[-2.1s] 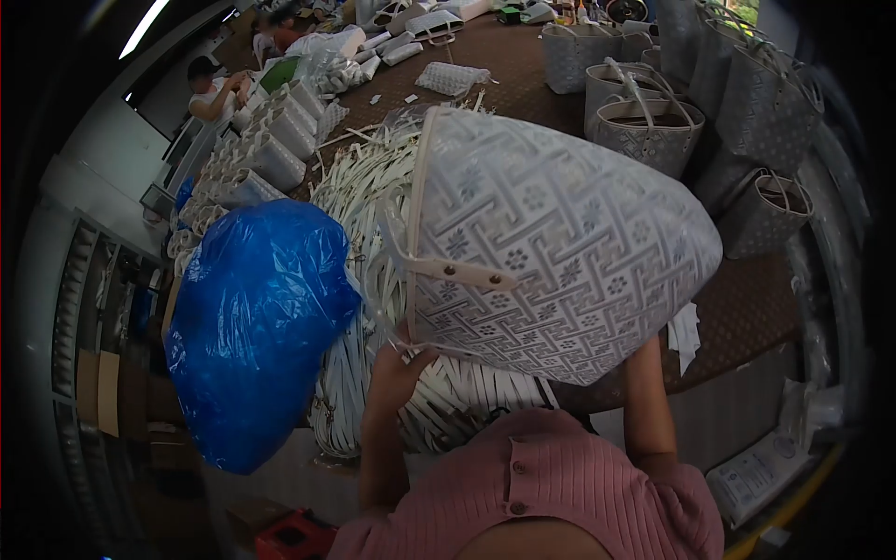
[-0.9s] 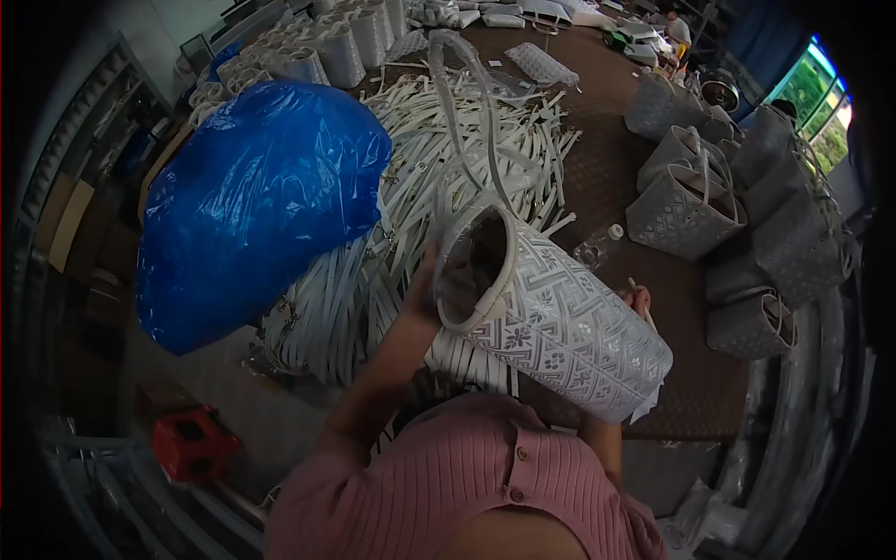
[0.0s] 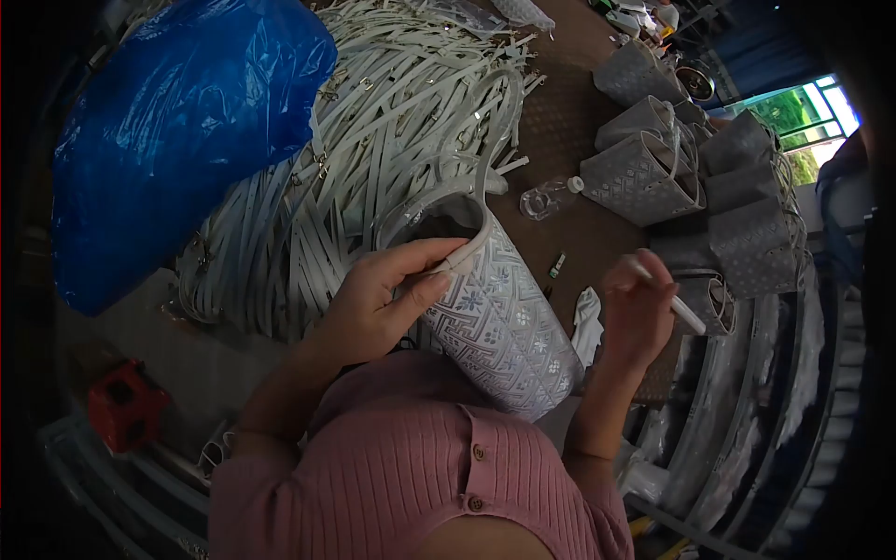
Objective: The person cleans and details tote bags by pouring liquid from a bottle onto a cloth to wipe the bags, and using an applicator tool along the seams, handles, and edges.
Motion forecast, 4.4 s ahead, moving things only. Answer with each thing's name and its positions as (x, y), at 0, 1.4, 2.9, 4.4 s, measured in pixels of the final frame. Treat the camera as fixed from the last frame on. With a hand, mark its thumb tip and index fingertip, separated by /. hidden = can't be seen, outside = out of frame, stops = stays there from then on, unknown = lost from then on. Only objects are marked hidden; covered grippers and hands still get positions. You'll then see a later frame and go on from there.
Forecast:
silver patterned tote bag: (493, 305) (458, 291) (471, 290) (477, 299)
white applicator pen: (669, 297) (552, 283) (567, 279) (575, 265)
right hand: (664, 288)/(638, 253) (487, 270)/(499, 264) (527, 261)/(516, 224) (531, 253)/(530, 254)

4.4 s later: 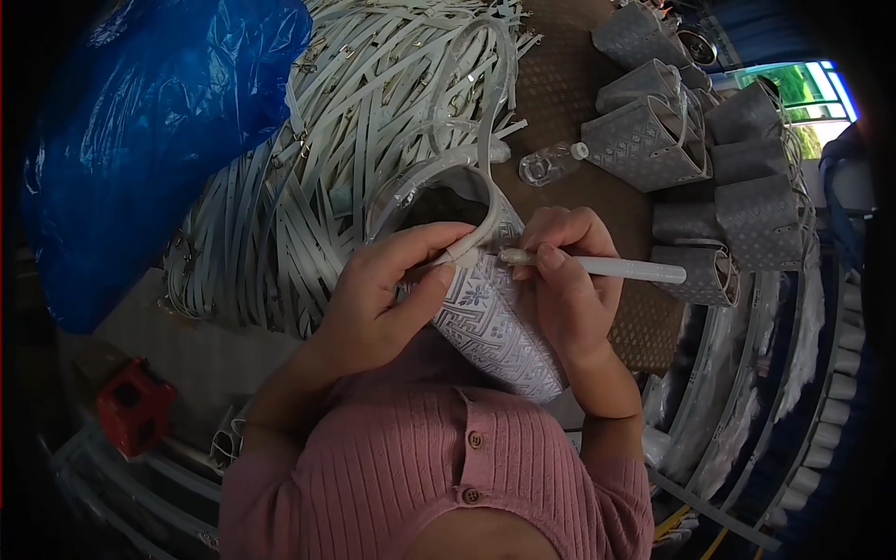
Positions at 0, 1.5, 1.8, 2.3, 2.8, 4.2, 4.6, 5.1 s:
silver patterned tote bag: (483, 301) (538, 197) (524, 207) (558, 179) (558, 166) (628, 161) (591, 187) (554, 176)
white applicator pen: (595, 266) (618, 306) (620, 298) (635, 315) (635, 307) (630, 339) (685, 291) (755, 264)
left hand: (447, 274)/(465, 229) (394, 264)/(397, 191) (363, 230)/(376, 183) (416, 309)/(404, 204) (392, 288)/(391, 199) (573, 184)/(571, 161) (547, 89)/(555, 78) (445, 104)/(462, 87)
right hand: (545, 251)/(543, 251) (622, 273)/(607, 258) (618, 265)/(602, 251) (636, 279)/(626, 261) (632, 272)/(626, 256) (608, 336)/(643, 305) (670, 279)/(712, 257) (774, 249)/(776, 224)

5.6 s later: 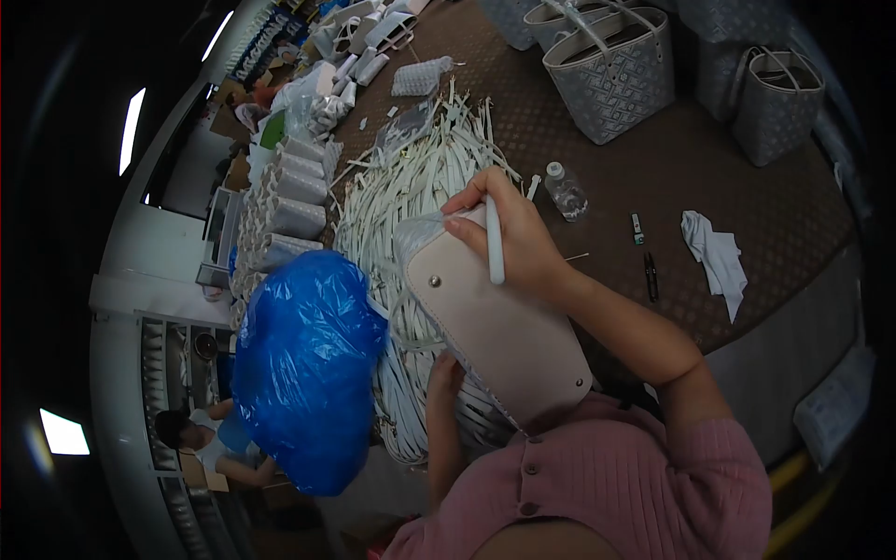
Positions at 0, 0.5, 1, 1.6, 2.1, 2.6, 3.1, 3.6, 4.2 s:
silver patterned tote bag: (490, 322) (428, 342) (406, 363) (393, 357) (393, 351) (393, 343) stops
white applicator pen: (493, 235) (471, 314) (429, 414) (437, 373) (428, 363) (403, 405) (424, 356) (417, 359) (389, 393)
left hand: (451, 350)/(456, 341) (412, 322)/(398, 283) (399, 362)/(393, 332) (398, 357)/(389, 331) stops
right hand: (452, 223)/(470, 205) (446, 274)/(446, 270) (429, 405)/(413, 355) (408, 354)/(425, 357) (408, 341)/(422, 351) (396, 356)/(404, 364) (400, 335)/(412, 342) (391, 338)/(404, 344) (384, 351)/(384, 352)

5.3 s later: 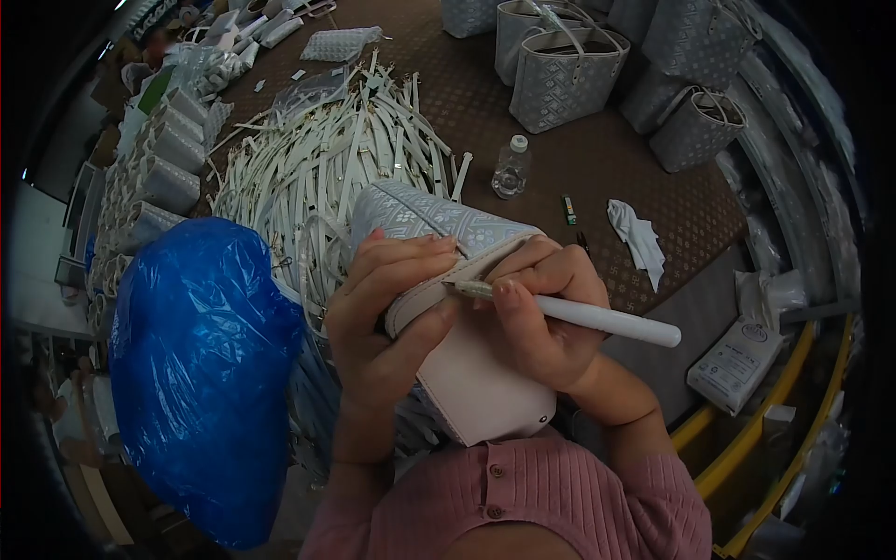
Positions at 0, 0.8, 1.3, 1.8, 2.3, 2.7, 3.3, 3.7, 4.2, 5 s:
silver patterned tote bag: (462, 305) (465, 304) (463, 299) (467, 303) (466, 301) (469, 302) (466, 312) (457, 318) (437, 306) (425, 298)
white applicator pen: (567, 309) (579, 297) (533, 363) (578, 286) (563, 320) (570, 310) (556, 314) (624, 277) (582, 414) (573, 435)
left hand: (447, 310)/(447, 260) (444, 309)/(447, 259) (445, 305)/(449, 256) (451, 305)/(451, 255) (442, 302)/(448, 254) (449, 301)/(451, 252) (424, 286)/(420, 234) (401, 258)/(392, 210) unknown
right hand: (488, 293)/(512, 291) (504, 278)/(523, 283) (465, 307)/(491, 308) (500, 267)/(516, 276) (479, 288)/(503, 295) (483, 281)/(509, 286) (485, 303)/(475, 244) (599, 226)/(587, 192) (554, 417)/(545, 405) (541, 429)/(543, 424)

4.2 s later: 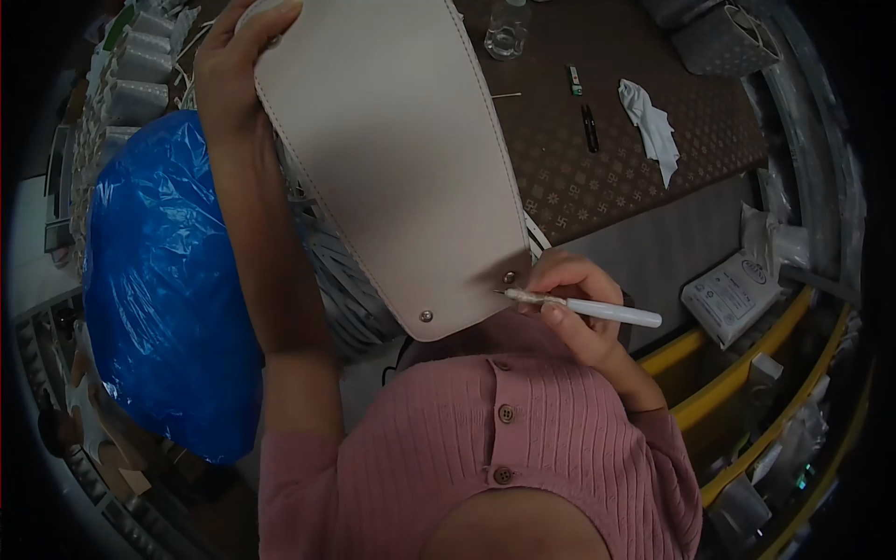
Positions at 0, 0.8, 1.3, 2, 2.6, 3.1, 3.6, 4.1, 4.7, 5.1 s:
silver patterned tote bag: (398, 152) (400, 160) (402, 161) (417, 169) (420, 169) stops
white applicator pen: (582, 307) (567, 333) (565, 324) (551, 299) (559, 295) (556, 280) stops
right hand: (545, 305)/(533, 287) (527, 320)/(530, 314) (525, 313)/(528, 306) (497, 298)/(532, 255) (502, 294)/(538, 248) (497, 291)/(537, 232) (498, 293)/(530, 231) unknown

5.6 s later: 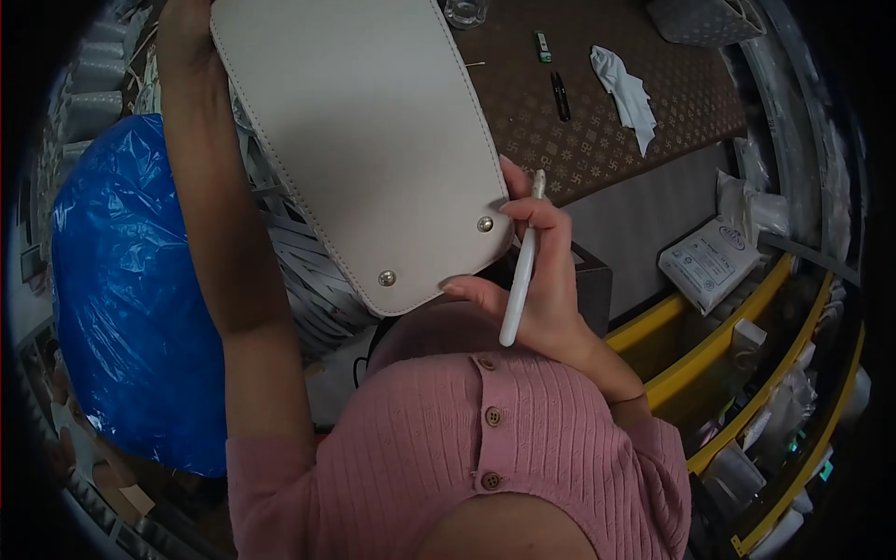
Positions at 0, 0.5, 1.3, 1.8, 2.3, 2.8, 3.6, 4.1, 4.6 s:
silver patterned tote bag: (367, 140) (516, 119) (273, 177) (250, 399) (240, 461) (252, 443) (254, 449) (252, 447) (249, 463)
white applicator pen: (524, 263) (639, 184) (503, 136) hidden hidden hidden hidden hidden hidden
right hand: (467, 269)/(515, 206) (623, 135)/(611, 134) (501, 128)/(492, 108) (318, 186)/(299, 182) (329, 185)/(315, 184) (323, 178)/(320, 171) stops

